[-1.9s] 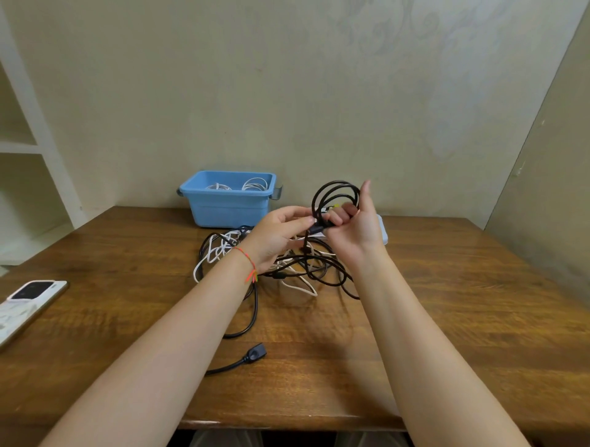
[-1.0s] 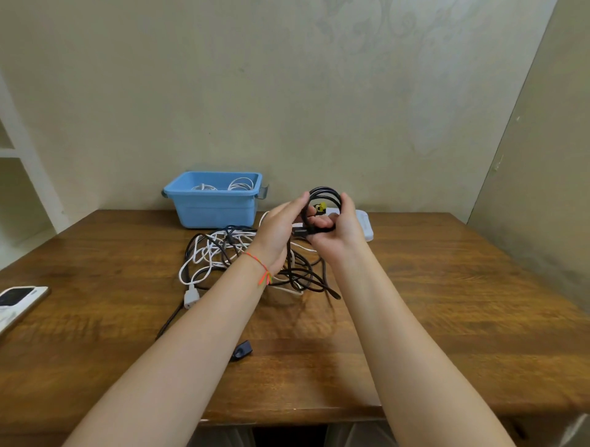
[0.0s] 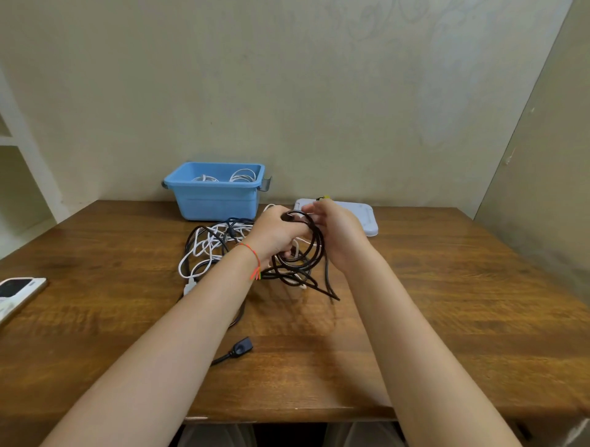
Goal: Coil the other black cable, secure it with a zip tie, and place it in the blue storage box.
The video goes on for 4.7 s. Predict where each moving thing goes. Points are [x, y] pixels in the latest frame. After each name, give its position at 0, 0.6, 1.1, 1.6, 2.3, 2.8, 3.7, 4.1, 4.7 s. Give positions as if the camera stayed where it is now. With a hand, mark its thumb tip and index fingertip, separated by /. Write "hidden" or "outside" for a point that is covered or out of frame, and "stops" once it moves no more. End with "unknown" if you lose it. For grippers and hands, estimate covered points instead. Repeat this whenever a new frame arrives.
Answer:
black cable with ferrite beads: [302, 241] [305, 246] [302, 248] [306, 249] [306, 243] [317, 251] [331, 192] [333, 183] [302, 180]
left hand: [308, 229]/[303, 227] [297, 196]/[323, 213] [291, 189]/[300, 228] [300, 192]/[313, 214] [310, 190]/[312, 209] [300, 208]/[308, 221] [311, 178]/[318, 184] [332, 193]/[320, 197] [300, 172]/[294, 174]
right hand: [309, 209]/[302, 213] [304, 189]/[309, 215] [290, 221]/[295, 218] [304, 206]/[311, 224] [316, 195]/[313, 208] [303, 219]/[315, 241] [352, 169]/[344, 190] [356, 182]/[347, 193] [317, 190]/[298, 201]

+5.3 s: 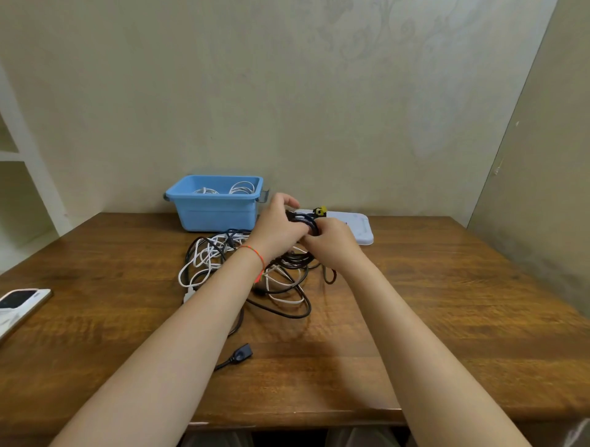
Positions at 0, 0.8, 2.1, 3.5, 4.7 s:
black cable with ferrite beads: [301, 238] [305, 236] [326, 207] [298, 228] [254, 214]
left hand: [305, 227]/[298, 207] [294, 212]/[299, 212] [316, 216]/[317, 219] [302, 224]/[306, 225] [257, 226]/[257, 209]
right hand: [306, 234]/[308, 240] [314, 223]/[331, 192] [317, 210]/[295, 208] [310, 194]/[293, 220] [297, 251]/[292, 250]

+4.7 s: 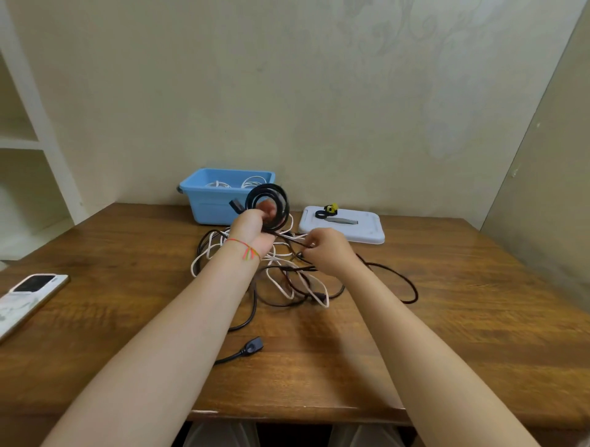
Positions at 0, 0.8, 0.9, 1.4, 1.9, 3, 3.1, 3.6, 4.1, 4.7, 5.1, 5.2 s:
black cable with ferrite beads: [267, 208] [298, 247] [300, 246] [273, 224] [269, 242] [305, 281] [304, 283] [308, 276] [287, 264] [317, 243] [308, 263] [303, 257]
left hand: [270, 221]/[270, 204] [299, 231]/[311, 221] [304, 231]/[311, 234] [273, 232]/[278, 230] [271, 243]/[266, 242] [299, 225]/[310, 260] [296, 223]/[308, 265] [303, 248]/[309, 248] [272, 254]/[279, 244] [294, 242]/[301, 238] [309, 232]/[302, 259] [292, 225]/[281, 248]
right hand: [309, 247]/[304, 246] [314, 196]/[330, 197] [311, 196]/[321, 205] [370, 210]/[371, 211] [400, 235]/[395, 224] [293, 257]/[292, 257] [290, 257]/[294, 260] [309, 247]/[305, 250] [290, 282]/[285, 257] [326, 242]/[327, 247] [310, 245]/[311, 262] [314, 235]/[317, 257]

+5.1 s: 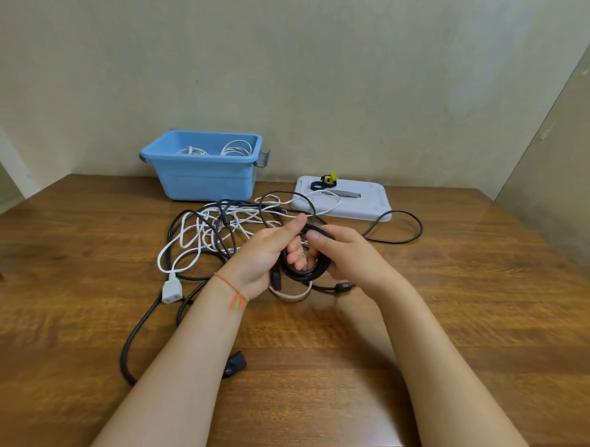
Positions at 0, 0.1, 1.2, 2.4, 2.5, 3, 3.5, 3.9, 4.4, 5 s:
black cable with ferrite beads: [304, 254] [298, 247] [278, 232] [246, 223] [245, 220] [283, 236] [297, 256] [286, 246] [293, 254] [306, 249]
left hand: [305, 215]/[296, 250] [283, 205]/[269, 238] [291, 220]/[280, 248] [221, 201]/[230, 212] [224, 194]/[239, 205] [307, 231]/[280, 250] [299, 218]/[286, 251] [283, 208]/[284, 239] [298, 210]/[292, 241] [304, 220]/[283, 238]
right hand: [306, 231]/[308, 252] [311, 219]/[315, 245] [302, 263]/[288, 253] [347, 238]/[333, 238] [323, 247]/[308, 245] [307, 237]/[314, 226] [349, 225]/[359, 238] [333, 221]/[316, 218] [314, 219]/[314, 231] [340, 197]/[342, 235]

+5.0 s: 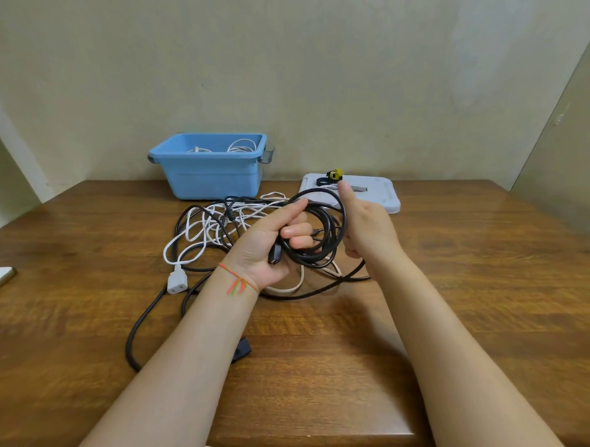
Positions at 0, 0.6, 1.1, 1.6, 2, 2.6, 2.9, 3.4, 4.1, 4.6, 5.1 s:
black cable with ferrite beads: [310, 233] [308, 238] [313, 240] [306, 258] [319, 251] [310, 238] [314, 233] [322, 245] [323, 242] [329, 247] [268, 215]
left hand: [306, 203]/[285, 221] [298, 195]/[297, 226] [298, 196]/[324, 219] [304, 225]/[314, 256] [316, 219]/[341, 247] [308, 204]/[320, 222] [295, 189]/[297, 220] [316, 206]/[340, 244] [330, 214]/[330, 231] [336, 217]/[326, 241] [239, 185]/[245, 215]
right hand: [343, 180]/[346, 219] [305, 210]/[296, 219] [314, 218]/[312, 217] [317, 237]/[307, 232] [325, 226]/[327, 234] [309, 229]/[307, 230] [314, 222]/[312, 228] [330, 186]/[331, 233] [348, 180]/[331, 223] [353, 177]/[344, 229] [307, 229]/[313, 239]

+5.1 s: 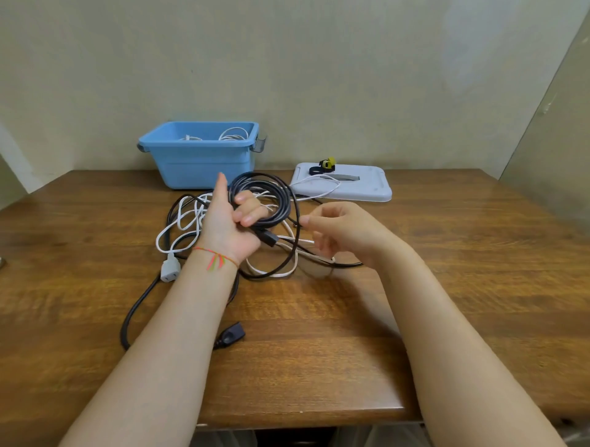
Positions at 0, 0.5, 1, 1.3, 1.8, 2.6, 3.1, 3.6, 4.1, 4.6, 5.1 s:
black cable with ferrite beads: [261, 203] [257, 206] [264, 188] [285, 206] [308, 230] [265, 203] [286, 214] [299, 239] [287, 219] [270, 189] [257, 190]
left hand: [231, 173]/[237, 202] [225, 183]/[236, 207] [280, 172]/[281, 203] [293, 187]/[284, 218] [306, 184]/[290, 214] [267, 174]/[264, 197] [296, 195]/[290, 220] [306, 192]/[289, 225] [268, 180]/[272, 205] [236, 166]/[260, 178] [273, 175]/[275, 198]
right hand: [300, 217]/[306, 226] [341, 198]/[349, 204] [296, 248]/[307, 254] [311, 210]/[310, 219] [336, 176]/[330, 194] [292, 246]/[301, 246] [279, 239]/[308, 240] [303, 191]/[336, 204] [317, 196]/[302, 197] [349, 211]/[337, 186] [291, 249]/[278, 242]

